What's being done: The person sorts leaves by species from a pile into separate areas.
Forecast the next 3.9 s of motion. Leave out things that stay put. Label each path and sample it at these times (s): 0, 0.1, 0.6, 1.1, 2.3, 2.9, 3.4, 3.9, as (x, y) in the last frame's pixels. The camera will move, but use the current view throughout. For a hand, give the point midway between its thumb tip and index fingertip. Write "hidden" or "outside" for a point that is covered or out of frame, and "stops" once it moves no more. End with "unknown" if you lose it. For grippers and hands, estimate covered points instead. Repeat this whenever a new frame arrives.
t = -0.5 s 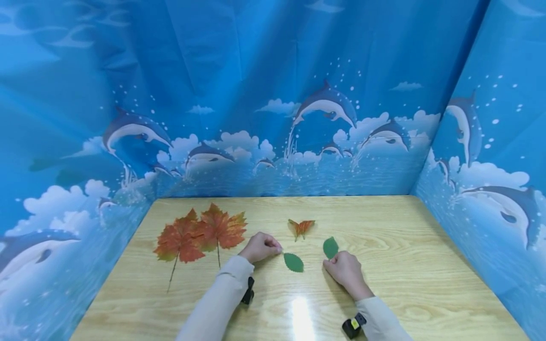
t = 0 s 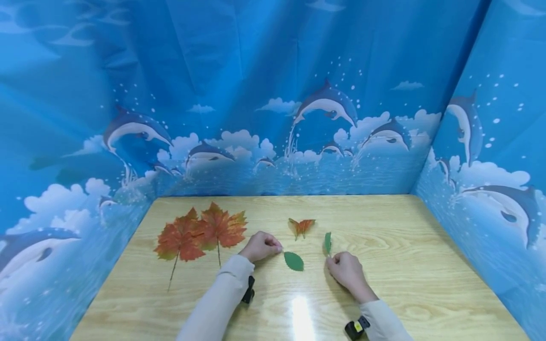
green oval leaf: (293, 261) (293, 261) (294, 261) (291, 252) (270, 270) stops
green oval leaf: (328, 243) (328, 244) (314, 248) (318, 250) (293, 264) (289, 267) stops
left hand: (281, 250) (281, 250) (280, 250) (275, 244) (253, 269) (255, 273) (257, 275) (258, 279)
right hand: (330, 266) (329, 265) (326, 260) (331, 263) (307, 276) (299, 284) (298, 287) (295, 287)

